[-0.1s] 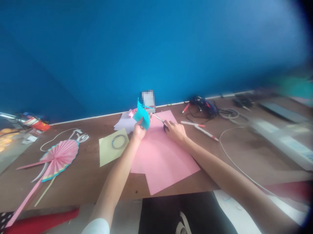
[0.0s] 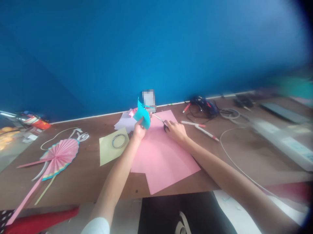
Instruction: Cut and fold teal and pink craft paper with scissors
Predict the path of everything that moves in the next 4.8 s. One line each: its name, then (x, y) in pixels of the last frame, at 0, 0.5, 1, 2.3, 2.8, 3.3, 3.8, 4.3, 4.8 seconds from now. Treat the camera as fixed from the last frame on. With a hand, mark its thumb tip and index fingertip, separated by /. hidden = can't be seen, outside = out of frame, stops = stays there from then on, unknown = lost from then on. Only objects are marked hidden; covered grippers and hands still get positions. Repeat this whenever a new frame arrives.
teal paper sheet: (142, 114) (143, 115) (141, 118) hidden hidden (152, 115) stops
black-handled scissors: (163, 123) (162, 124) (165, 122) (170, 122) stops

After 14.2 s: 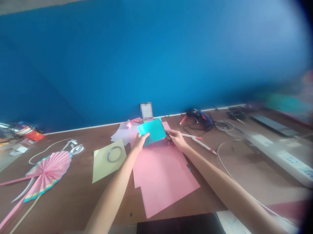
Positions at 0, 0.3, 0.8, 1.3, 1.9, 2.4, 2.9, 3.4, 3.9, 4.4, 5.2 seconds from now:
teal paper sheet: (153, 131) (153, 131) (151, 129) (152, 130) (151, 130) (153, 131) (154, 135) (154, 136) stops
left hand: (149, 133)/(145, 132) (149, 133)/(146, 132) (148, 132)/(145, 131) (148, 132)/(145, 131) (148, 132)/(145, 131) (146, 123)/(145, 119) (154, 122)/(154, 124) stops

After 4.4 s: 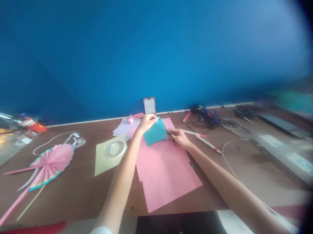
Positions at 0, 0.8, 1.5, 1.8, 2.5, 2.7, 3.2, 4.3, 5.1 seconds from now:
teal paper sheet: (155, 133) (155, 133) (154, 135) (153, 138) (153, 135) (153, 136) (154, 138) (139, 126) (143, 128)
left hand: (158, 118)/(158, 121) (158, 119)/(158, 121) (158, 119)/(157, 120) (153, 129)/(153, 125) (149, 130)/(151, 125) (149, 131)/(151, 127) (156, 131)/(153, 130) (139, 118)/(138, 117) (143, 120)/(143, 118)

